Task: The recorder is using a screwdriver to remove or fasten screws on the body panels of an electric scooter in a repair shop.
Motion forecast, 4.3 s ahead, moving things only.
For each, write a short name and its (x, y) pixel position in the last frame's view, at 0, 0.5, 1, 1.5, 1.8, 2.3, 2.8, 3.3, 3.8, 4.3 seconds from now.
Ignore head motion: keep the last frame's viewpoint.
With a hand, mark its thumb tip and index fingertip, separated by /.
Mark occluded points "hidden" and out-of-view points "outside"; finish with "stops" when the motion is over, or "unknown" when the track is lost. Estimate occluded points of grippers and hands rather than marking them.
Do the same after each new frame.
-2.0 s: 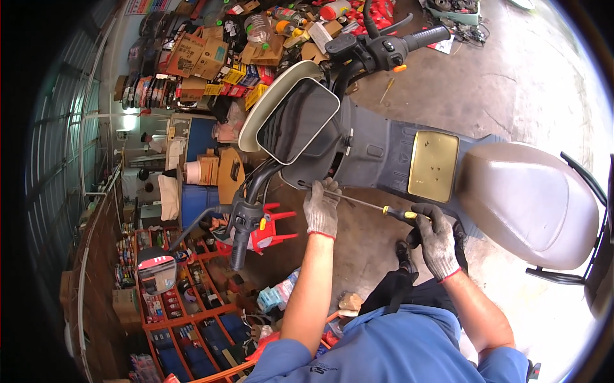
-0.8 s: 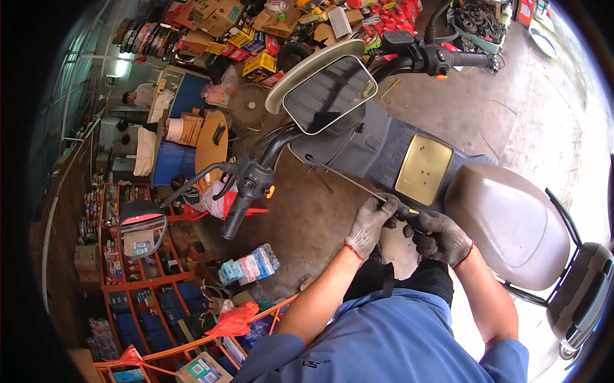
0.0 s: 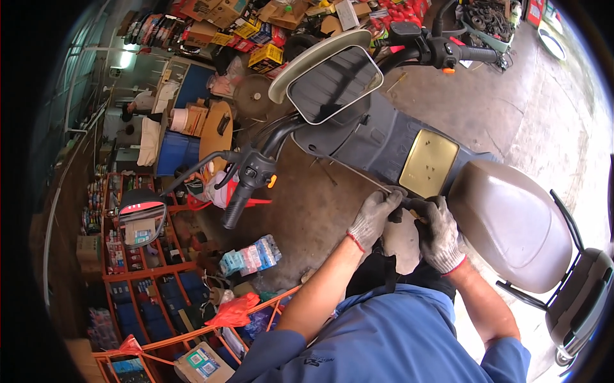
long screwdriver with black and yellow handle: (387, 191) (387, 189) (386, 193) (385, 193) (384, 194) (384, 194) (386, 194) (393, 198) (381, 179) (359, 159)
left hand: (398, 193)/(403, 192) (398, 192)/(403, 191) (400, 198)/(403, 193) (396, 197)/(400, 187) (397, 200)/(400, 188) (397, 201)/(398, 189) (400, 201)/(400, 188) (407, 212)/(408, 207) (286, 170)/(290, 168) (292, 146)/(296, 146)
right hand: (423, 215)/(425, 198) (437, 209)/(420, 206) (422, 225)/(421, 208) (425, 214)/(411, 211) (426, 217)/(410, 212) (427, 214)/(416, 208) (422, 226)/(419, 208) (406, 245)/(407, 232) (367, 174)/(357, 168) (348, 151)/(340, 144)

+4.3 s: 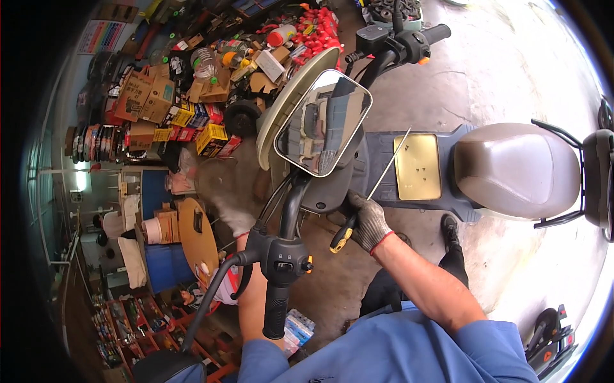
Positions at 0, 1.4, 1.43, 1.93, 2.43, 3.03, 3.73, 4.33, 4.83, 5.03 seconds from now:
long screwdriver with black and yellow handle: (370, 194) hidden hidden (439, 186) (438, 189) (438, 189) hidden hidden hidden hidden
left hand: (282, 215)/(285, 213) (373, 311)/(373, 311) (375, 310)/(374, 310) (379, 310)/(377, 311) (367, 296)/(366, 292) (312, 281)/(315, 281) (291, 182)/(300, 179) (298, 181)/(306, 180) (293, 183)/(299, 182) (297, 185)/(304, 182)
right hand: (352, 192)/(339, 189) (438, 190)/(441, 192) (438, 191)/(441, 192) (438, 193)/(442, 190) (440, 211)/(442, 207) (438, 270)/(440, 271) (356, 269)/(353, 269) (352, 239)/(351, 232) (350, 235)/(348, 229) (343, 238)/(342, 235)

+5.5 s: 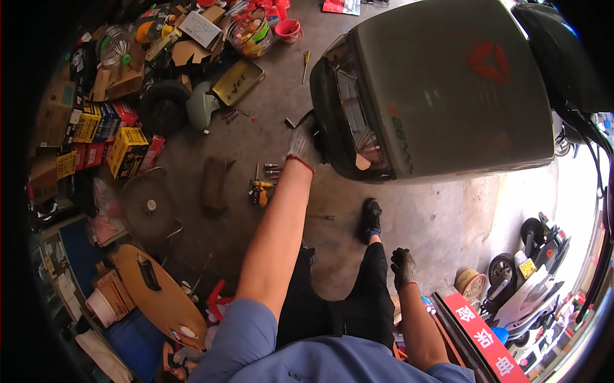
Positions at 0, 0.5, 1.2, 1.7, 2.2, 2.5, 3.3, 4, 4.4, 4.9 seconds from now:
left hand: (316, 116)/(329, 114) (337, 169)/(337, 162) (330, 160)/(333, 156) (321, 149)/(332, 147) (323, 150)/(330, 144) (325, 148)/(340, 141) (332, 152)/(338, 145) (323, 171)/(331, 169) (316, 124)/(327, 127) (306, 93)/(314, 99)
right hand: (406, 249)/(397, 248) (401, 244)/(396, 243) (403, 244)/(397, 243) (403, 244)/(397, 243) (415, 252)/(408, 252) (439, 259)/(425, 252) (458, 186)/(447, 173) (412, 293)/(407, 291) (397, 299)/(390, 298) (411, 259)/(406, 260)

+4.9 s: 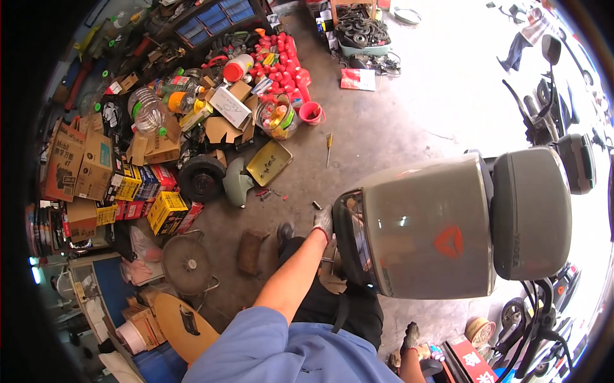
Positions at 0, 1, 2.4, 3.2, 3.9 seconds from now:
left hand: (331, 205)/(338, 208) (349, 212)/(355, 227) (335, 212)/(348, 215) (327, 204)/(345, 210) (396, 158)/(398, 162)
right hand: (413, 323)/(410, 323) (374, 153)/(390, 148) (457, 189)/(475, 174) (466, 310)/(467, 308) (421, 291)/(417, 288)

